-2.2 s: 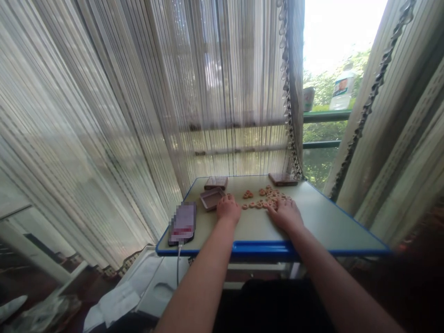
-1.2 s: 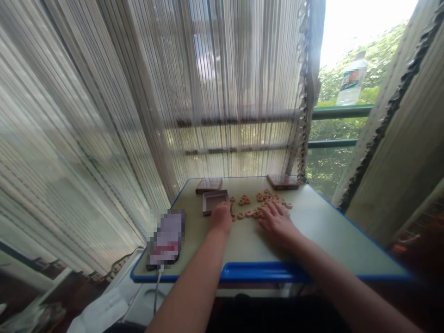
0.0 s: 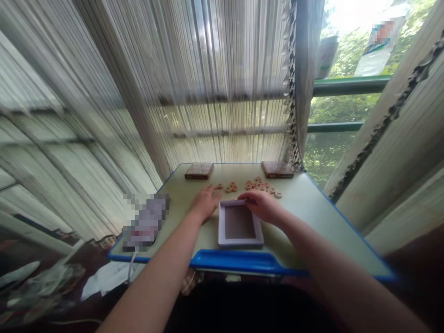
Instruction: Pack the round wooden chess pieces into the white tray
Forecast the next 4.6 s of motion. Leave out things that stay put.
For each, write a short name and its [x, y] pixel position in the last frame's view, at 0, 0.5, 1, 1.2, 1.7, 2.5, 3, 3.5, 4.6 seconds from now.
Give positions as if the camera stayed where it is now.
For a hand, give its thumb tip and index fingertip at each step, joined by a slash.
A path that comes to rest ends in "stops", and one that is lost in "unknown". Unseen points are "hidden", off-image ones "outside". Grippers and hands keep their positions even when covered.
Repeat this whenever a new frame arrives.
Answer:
left hand: [220, 192]/[217, 187] [223, 183]/[218, 183] [227, 180]/[233, 180] [231, 186]/[237, 187] [231, 185]/[232, 185] [241, 198]/[236, 200] [223, 182]/[223, 185] [222, 183]/[225, 184] [225, 188]/[225, 184]
right hand: [248, 202]/[238, 200] [250, 198]/[251, 191] [253, 185]/[253, 185] [270, 187]/[270, 185] [270, 188]/[269, 187] [266, 186]/[267, 187] [274, 185]/[271, 183] [269, 186]/[268, 183] [268, 187]/[266, 183]

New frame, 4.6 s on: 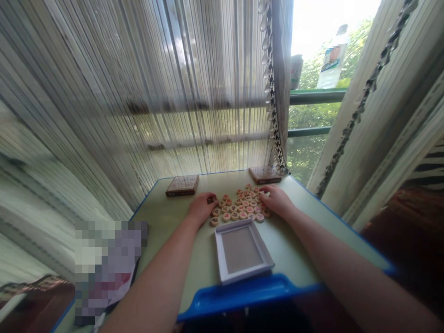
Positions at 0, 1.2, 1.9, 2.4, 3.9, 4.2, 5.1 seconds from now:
white square tray: [241, 251] [241, 251] [242, 252] [245, 242] [248, 248] stops
right hand: [262, 195]/[259, 191] [259, 195]/[257, 191] [245, 221]/[243, 219] [249, 215]/[244, 217] [262, 193]/[261, 191] [266, 198]/[262, 197] [260, 198]/[257, 198]

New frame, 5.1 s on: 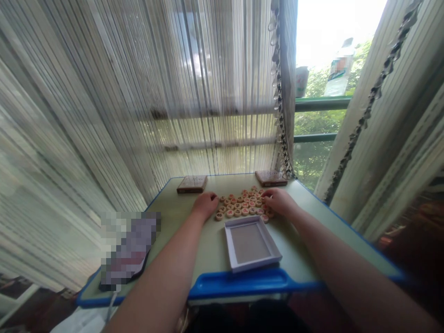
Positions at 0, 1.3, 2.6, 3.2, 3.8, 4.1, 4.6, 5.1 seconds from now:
left hand: [218, 197]/[219, 200] [230, 200]/[223, 198] [224, 198]/[227, 199] [227, 200]/[231, 200] [237, 205]/[238, 204] [239, 206]/[240, 210] [229, 207]/[239, 207] [227, 203]/[235, 203]
right hand: [266, 198]/[262, 198] [261, 200]/[257, 198] [261, 199]/[257, 197] [253, 208]/[252, 207] [256, 204]/[255, 206] [254, 203]/[254, 204] stops

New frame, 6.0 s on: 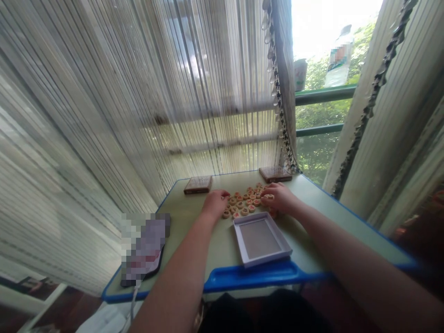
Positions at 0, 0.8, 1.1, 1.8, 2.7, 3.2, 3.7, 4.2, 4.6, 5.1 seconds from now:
round wooden chess piece: hidden hidden hidden [252, 199] [253, 229] [256, 224] [260, 222] [262, 220] [258, 225] [258, 225]
left hand: [227, 198]/[231, 196] [242, 203]/[240, 201] [242, 204]/[240, 202] [255, 200]/[250, 197] [247, 208]/[249, 208] [247, 217]/[249, 219] [245, 217]/[247, 218] [245, 216]/[249, 217] [235, 204]/[238, 204] [232, 217]/[227, 207]
right hand: [262, 200]/[261, 198] [256, 222]/[252, 216] [254, 218]/[253, 217] [254, 205]/[251, 198] [261, 234]/[256, 228] [261, 228]/[259, 222] [263, 224]/[263, 220] [265, 223]/[261, 222] [261, 215]/[257, 212] [260, 215]/[260, 217]

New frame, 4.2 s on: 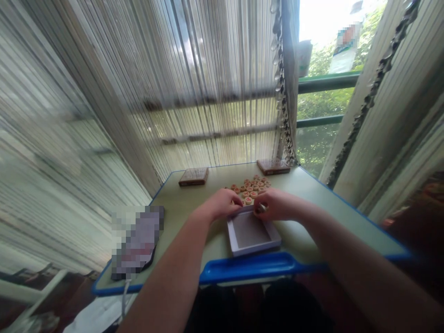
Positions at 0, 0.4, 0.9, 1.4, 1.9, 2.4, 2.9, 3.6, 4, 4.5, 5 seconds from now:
white square tray: [253, 230] [251, 230] [251, 230] [243, 230] [244, 232] [244, 232] [245, 232] stops
round wooden chess piece: hidden hidden hidden [225, 192] [243, 198] [247, 200] [246, 215] [252, 224] [255, 227] [257, 224] [256, 221]
left hand: [241, 208]/[244, 209] [230, 196]/[233, 196] [226, 209]/[222, 199] [230, 201]/[228, 193] [245, 206]/[244, 196] [243, 206]/[247, 195] [239, 203]/[242, 201] [245, 209]/[243, 210] stops
right hand: [261, 215]/[257, 214] [257, 207]/[253, 204] [256, 207]/[255, 209] [253, 207]/[255, 210] [247, 205]/[242, 194] [249, 206]/[246, 202] [248, 221]/[246, 216] [256, 227]/[251, 223] [258, 229]/[255, 226] [260, 228]/[256, 225] [261, 225]/[258, 223]

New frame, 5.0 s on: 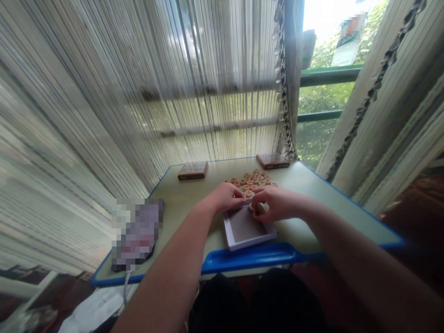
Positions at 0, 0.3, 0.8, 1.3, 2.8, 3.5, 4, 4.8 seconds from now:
left hand: [247, 203]/[244, 204] [248, 206]/[245, 205] [251, 209]/[248, 205] [249, 208]/[248, 205] [231, 191]/[235, 191] [234, 187]/[235, 188] [233, 192]/[235, 193] [236, 207]/[237, 202]
right hand: [261, 217]/[258, 215] [259, 215]/[254, 212] [261, 217]/[261, 213] [260, 217]/[255, 215] [255, 202]/[256, 200] [253, 186]/[249, 185] [245, 191]/[245, 197] [254, 192]/[251, 191]

